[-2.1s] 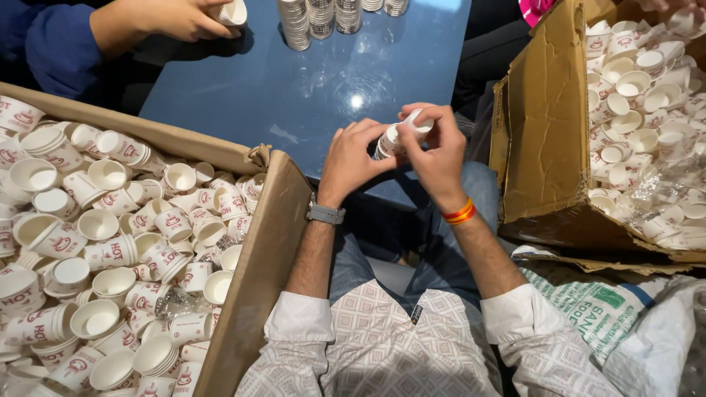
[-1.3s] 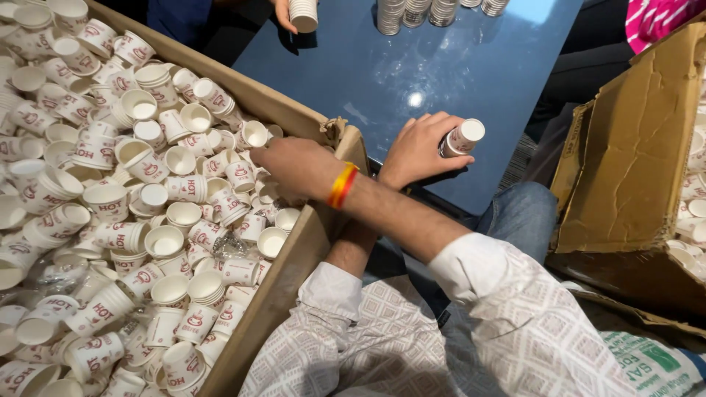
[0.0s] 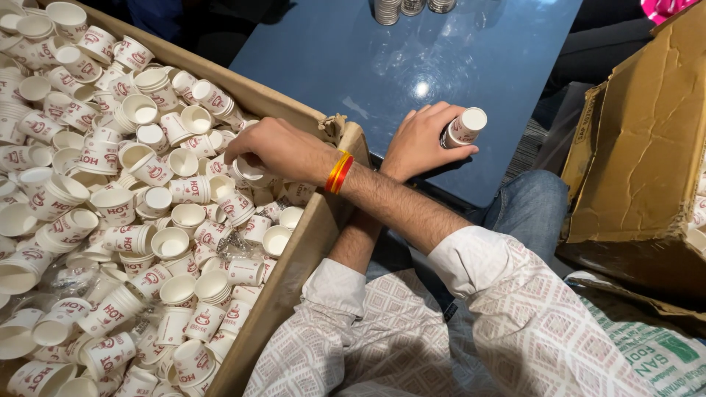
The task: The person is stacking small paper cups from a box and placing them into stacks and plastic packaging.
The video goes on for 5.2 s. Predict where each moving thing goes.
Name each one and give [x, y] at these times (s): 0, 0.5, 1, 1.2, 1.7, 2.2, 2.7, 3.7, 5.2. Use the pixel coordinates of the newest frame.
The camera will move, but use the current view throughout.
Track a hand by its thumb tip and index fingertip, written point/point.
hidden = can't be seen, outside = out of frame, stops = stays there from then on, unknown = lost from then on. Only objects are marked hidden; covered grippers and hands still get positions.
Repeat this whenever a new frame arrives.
white paper cup with red print: [253, 169] [246, 172] [247, 155] [281, 145] [483, 112] [484, 129] hidden hidden hidden
left hand: [474, 153]/[466, 116] [474, 156]/[466, 119] [475, 158]/[468, 121] [478, 157]/[472, 122] [478, 155]/[469, 131] [472, 153]/[470, 132] [485, 158]/[472, 133] [482, 155]/[467, 131] [473, 161]/[461, 134]
right hand: [250, 165]/[227, 160] [248, 161]/[235, 150] [256, 159]/[240, 141] [295, 151]/[256, 127] [481, 111]/[479, 85] [483, 141]/[491, 99] [607, 157]/[631, 131] [667, 156]/[688, 126] [293, 146]/[277, 122]

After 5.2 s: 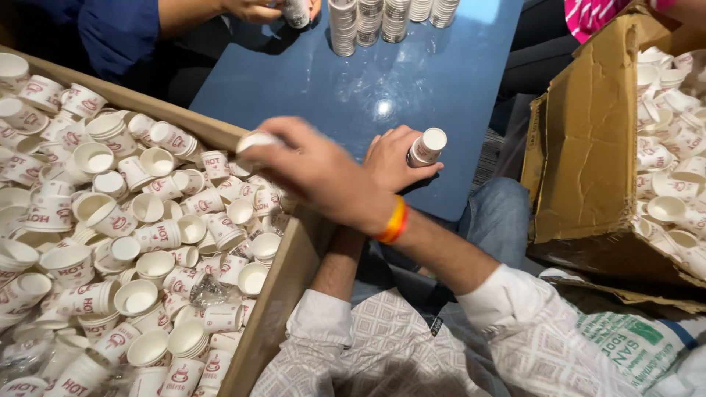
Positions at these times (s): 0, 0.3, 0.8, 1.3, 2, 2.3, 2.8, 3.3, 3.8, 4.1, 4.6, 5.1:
stack of white paper cups: [426, 149] [424, 148] [429, 143] [432, 143] [428, 144] [418, 149] [421, 138] [422, 137] [423, 146] [423, 147] [441, 118] [422, 112]
white paper cup with red print: [258, 149] [445, 120] hidden hidden hidden hidden hidden hidden hidden hidden hidden hidden
white paper cup with red print: hidden hidden hidden outside [475, 123] [427, 140] hidden hidden hidden hidden hidden hidden
white paper cup with red print: hidden hidden hidden hidden hidden hidden hidden hidden [287, 161] [439, 120] hidden hidden
left hand: [440, 168]/[425, 144] [436, 166]/[425, 142] [445, 165]/[429, 143] [447, 164]/[430, 140] [442, 166]/[427, 141] [435, 163]/[423, 139] [433, 162]/[418, 138] [433, 161]/[419, 138] [438, 166]/[421, 145] [436, 164]/[424, 141] [435, 162]/[428, 107] [413, 127]/[408, 85]
right hand: [264, 173]/[245, 151] [435, 133]/[449, 114] [693, 154]/outside [691, 196]/outside [473, 127]/[475, 105] [426, 150]/[419, 129] [236, 230]/[233, 212] [237, 213]/[227, 199] [286, 191]/[254, 154] [425, 126]/[447, 112] [432, 116]/[462, 77] [431, 126]/[441, 65]

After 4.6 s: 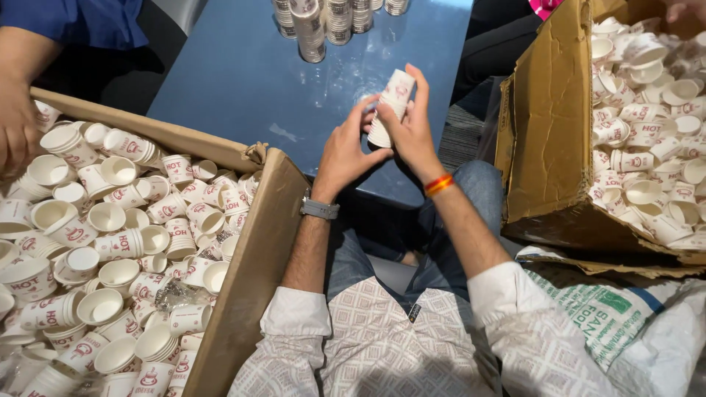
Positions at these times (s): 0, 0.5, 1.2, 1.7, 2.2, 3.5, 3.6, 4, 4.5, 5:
stack of white paper cups: [390, 108] [370, 104] [369, 102] [369, 103] [378, 106] [372, 135] stops
left hand: [389, 153]/[376, 99] [363, 120]/[352, 78] [362, 123]/[352, 78] [365, 124]/[354, 80] [379, 148]/[360, 85] [388, 150]/[374, 120] stops
right hand: [381, 107]/[407, 67] [379, 116]/[386, 56] [364, 141]/[385, 56] [362, 141]/[385, 58] [367, 132]/[391, 62] [211, 221]/[200, 217] [213, 217]/[171, 205] [199, 211]/[181, 199] [226, 213]/[212, 206] [232, 213]/[229, 203]

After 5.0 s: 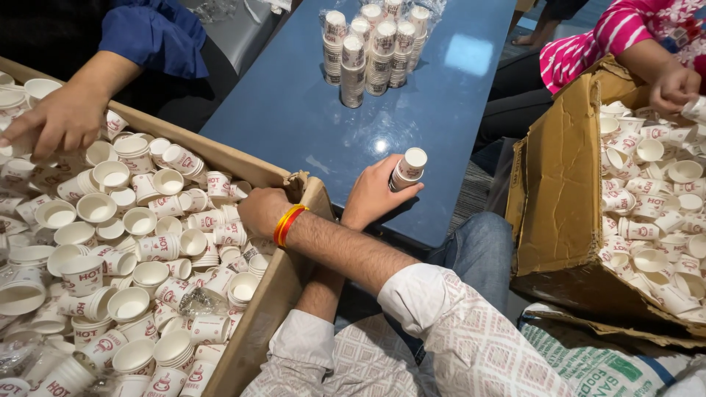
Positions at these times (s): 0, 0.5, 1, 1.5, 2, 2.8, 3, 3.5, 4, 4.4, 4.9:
stack of white paper cups: [407, 170] [408, 170] [408, 171] [408, 171] [409, 172] [409, 172] [410, 172] [398, 182] [409, 171] stops
white paper cup with red print: hidden hidden hidden hidden hidden hidden [223, 189] [402, 167] hidden hidden hidden
right hand: [261, 229]/[258, 219] [263, 224]/[261, 215] [273, 236]/[272, 220] [228, 240]/[262, 232] [251, 223]/[248, 215] [228, 224]/[217, 190] [241, 211]/[234, 192] [391, 161]/[394, 155] [231, 220]/[236, 200] [251, 227]/[236, 208] [221, 225]/[208, 211]

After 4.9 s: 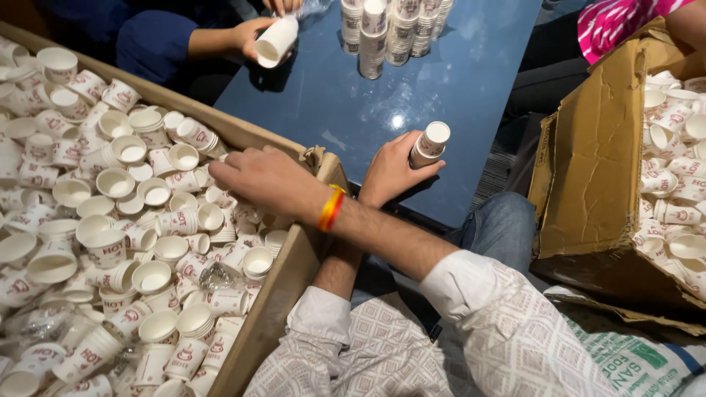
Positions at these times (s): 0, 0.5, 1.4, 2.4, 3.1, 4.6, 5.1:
stack of white paper cups: [429, 146] [431, 149] [448, 148] [451, 157] stops
clear plastic sleeve: hidden hidden hidden hidden hidden [435, 306] [445, 326]
left hand: [444, 166]/[431, 141] [440, 169]/[432, 140] [456, 166]/[442, 138] [446, 163]/[420, 114] [414, 311]/[420, 300] [429, 285]/[430, 250] [442, 279]/[464, 263]
right hand: [242, 194]/[230, 179] [438, 136]/[463, 120] outside unknown

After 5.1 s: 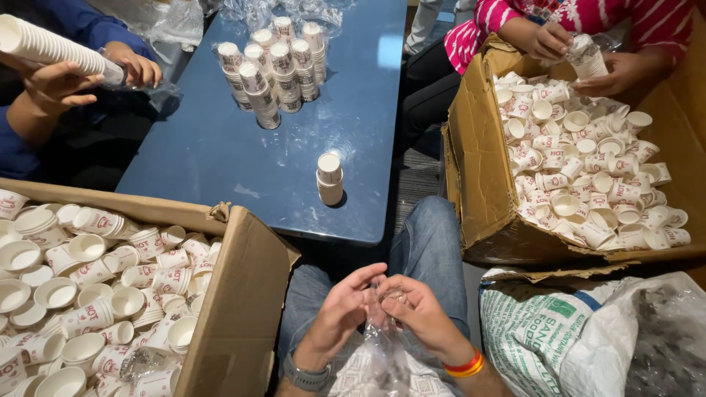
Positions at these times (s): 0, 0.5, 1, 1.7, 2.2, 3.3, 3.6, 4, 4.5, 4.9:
stack of white paper cups: [330, 179] [330, 179] [330, 179] [330, 179] [299, 215] [348, 280] [354, 262] [319, 266] [325, 266] [312, 276]
clear plastic sleeve: [381, 336] [366, 266] [334, 166] [331, 184] [296, 206] [350, 283] [358, 271] [337, 277] [327, 269] [320, 280]
left hand: [362, 293]/[382, 271] [329, 225]/[333, 224] [310, 161]/[314, 161] [314, 195]/[299, 170] [289, 193]/[308, 188] [324, 247]/[342, 243] [362, 267]/[363, 250] [329, 264]/[322, 250] [328, 261]/[325, 247] [340, 277]/[322, 249]
right hand: [388, 301]/[381, 296] [364, 228]/[357, 224] [347, 165]/[340, 164] [349, 193]/[349, 191] [339, 256]/[346, 224] [367, 297]/[379, 291] [372, 283]/[392, 277] [376, 299]/[370, 276] [355, 309]/[351, 299] [361, 314]/[356, 293]

